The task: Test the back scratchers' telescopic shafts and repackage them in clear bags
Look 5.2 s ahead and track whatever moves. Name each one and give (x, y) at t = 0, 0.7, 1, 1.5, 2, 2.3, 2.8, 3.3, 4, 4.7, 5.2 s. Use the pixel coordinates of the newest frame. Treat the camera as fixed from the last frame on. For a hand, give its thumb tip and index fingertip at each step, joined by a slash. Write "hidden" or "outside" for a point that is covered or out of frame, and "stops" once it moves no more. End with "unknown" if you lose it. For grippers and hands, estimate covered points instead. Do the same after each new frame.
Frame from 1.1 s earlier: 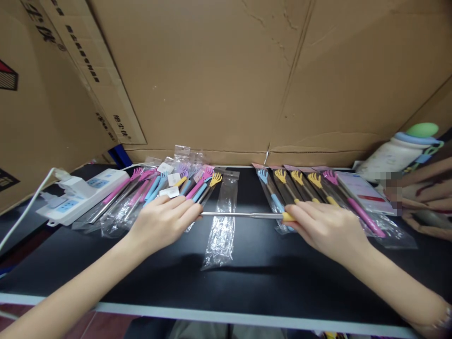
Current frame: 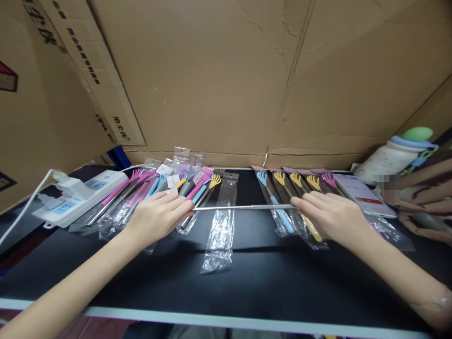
yellow telescopic back scratcher: (247, 207) (253, 203) (254, 204) (254, 202) (253, 213) (251, 217) (251, 221) (254, 214) (254, 216) (251, 223) (248, 205)
left hand: (195, 202)/(187, 205) (132, 194)/(126, 201) (128, 193)/(117, 202) (126, 196)/(124, 196) (167, 206)/(163, 206) (200, 213)/(192, 215) (229, 214)/(219, 220) (230, 212)/(224, 209) (228, 215)/(219, 215) (224, 216)/(219, 222) (193, 200)/(188, 202)
right hand: (298, 203)/(291, 201) (375, 206)/(366, 198) (377, 217)/(369, 201) (370, 210)/(372, 202) (329, 217)/(326, 213) (296, 222)/(295, 222) (264, 219)/(266, 222) (264, 213)/(269, 213) (264, 214)/(266, 213) (263, 218)/(268, 223) (290, 206)/(297, 208)

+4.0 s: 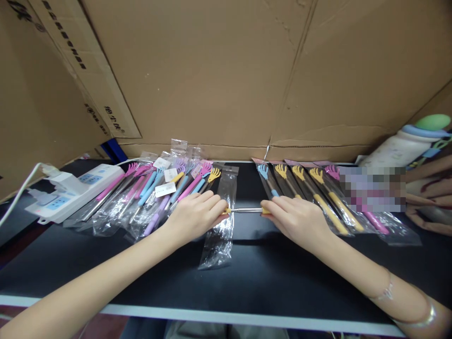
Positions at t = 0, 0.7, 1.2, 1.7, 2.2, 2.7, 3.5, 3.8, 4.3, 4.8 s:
yellow telescopic back scratcher: (254, 211) (252, 219) (248, 200) (249, 210) (253, 207) (252, 210) (256, 216) (252, 208) (256, 207) (259, 212)
left hand: (228, 211)/(218, 211) (223, 212)/(218, 218) (190, 195)/(185, 197) (118, 201)/(117, 204) (113, 198)/(115, 202) (172, 205)/(170, 206) (238, 211)/(228, 216) (235, 205)/(229, 207) (191, 202)/(185, 203) (110, 198)/(108, 202)
right hand: (265, 209)/(267, 208) (264, 214)/(269, 218) (293, 201)/(301, 203) (372, 207)/(369, 207) (379, 210)/(375, 206) (323, 210)/(326, 209) (261, 215)/(270, 219) (258, 208)/(263, 209) (309, 208)/(312, 206) (392, 213)/(391, 209)

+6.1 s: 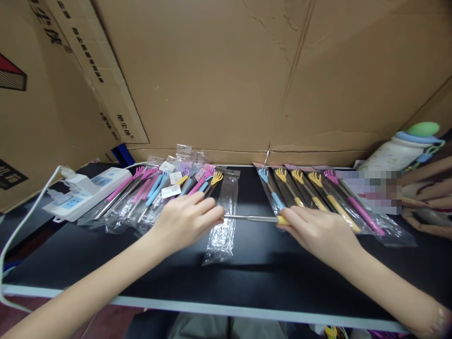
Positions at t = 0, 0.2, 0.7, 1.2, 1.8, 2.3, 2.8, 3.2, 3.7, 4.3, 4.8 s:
yellow telescopic back scratcher: (256, 218) (257, 218) (254, 206) (255, 207) (256, 208) (267, 191) (267, 192) (269, 191) (274, 190) (271, 192) (270, 196)
long clear plastic bag: (225, 217) (225, 217) (225, 217) (225, 217) (225, 217) (225, 217) (230, 217) (231, 208) (237, 193) stops
left hand: (222, 215)/(213, 216) (233, 214)/(222, 217) (225, 206)/(225, 197) (219, 204)/(219, 195) (219, 204)/(220, 193) (218, 210)/(224, 202) (223, 274)/(221, 257) (222, 254)/(221, 254) (222, 211)/(217, 213) (221, 201)/(221, 195) (224, 205)/(225, 195)
right hand: (279, 219)/(289, 224) (267, 215)/(279, 221) (265, 209)/(268, 207) (267, 211)/(266, 210) (268, 213)/(264, 206) (275, 198)/(272, 200) (271, 197)/(269, 202) (272, 195)/(268, 200) (276, 194)/(271, 197) (274, 196)/(270, 199) (271, 200)/(270, 197)

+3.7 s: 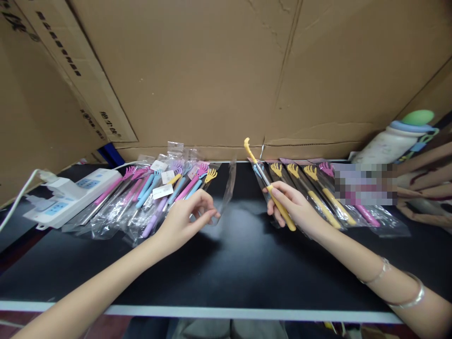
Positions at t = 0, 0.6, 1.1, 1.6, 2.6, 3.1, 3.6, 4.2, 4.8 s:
yellow telescopic back scratcher: (268, 186) (266, 187) (265, 191) (262, 192) (263, 194) (263, 193) (262, 194) (255, 212) (255, 211)
long clear plastic bag: (228, 191) (226, 189) (229, 190) (226, 190) (235, 199) (224, 199) stops
left hand: (215, 210)/(209, 213) (213, 200)/(213, 193) (216, 204)/(218, 193) (214, 203)/(213, 193) (227, 232)/(234, 230) (220, 228)/(231, 231) (222, 229)/(233, 224) (221, 225)/(234, 224) (224, 226)/(226, 222)
right hand: (271, 189)/(266, 192) (269, 192)/(265, 195) (265, 196)/(265, 193) (264, 198)/(264, 193) (266, 194)/(261, 197) (266, 195)/(262, 195) (268, 206)/(258, 196) (257, 215)/(250, 212) (264, 227)/(260, 224)

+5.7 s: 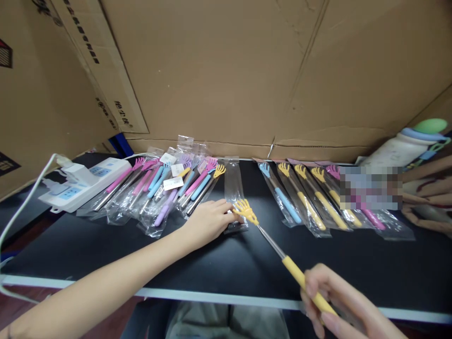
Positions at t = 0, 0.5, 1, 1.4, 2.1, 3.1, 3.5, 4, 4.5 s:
yellow telescopic back scratcher: (281, 254) (278, 257) (274, 260) (272, 262) (248, 230) (244, 196) stops
left hand: (232, 217)/(239, 222) (244, 240)/(236, 219) (243, 237)/(244, 215) (240, 235)/(247, 213) (243, 235)/(246, 219) (239, 232)/(246, 216) (240, 234)/(247, 216) (239, 234)/(250, 225) (244, 240)/(246, 214)

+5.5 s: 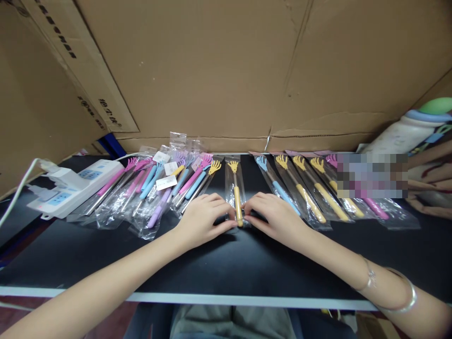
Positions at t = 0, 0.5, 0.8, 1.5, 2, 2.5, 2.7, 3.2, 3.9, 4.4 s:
left hand: (237, 221)/(231, 220) (234, 214)/(225, 218) (233, 212)/(222, 219) (232, 211)/(230, 210) (228, 215)/(229, 216) (228, 222)/(230, 219) (226, 215)/(228, 214) (234, 223)/(233, 213) (233, 214)/(231, 209) (237, 218)/(238, 212)

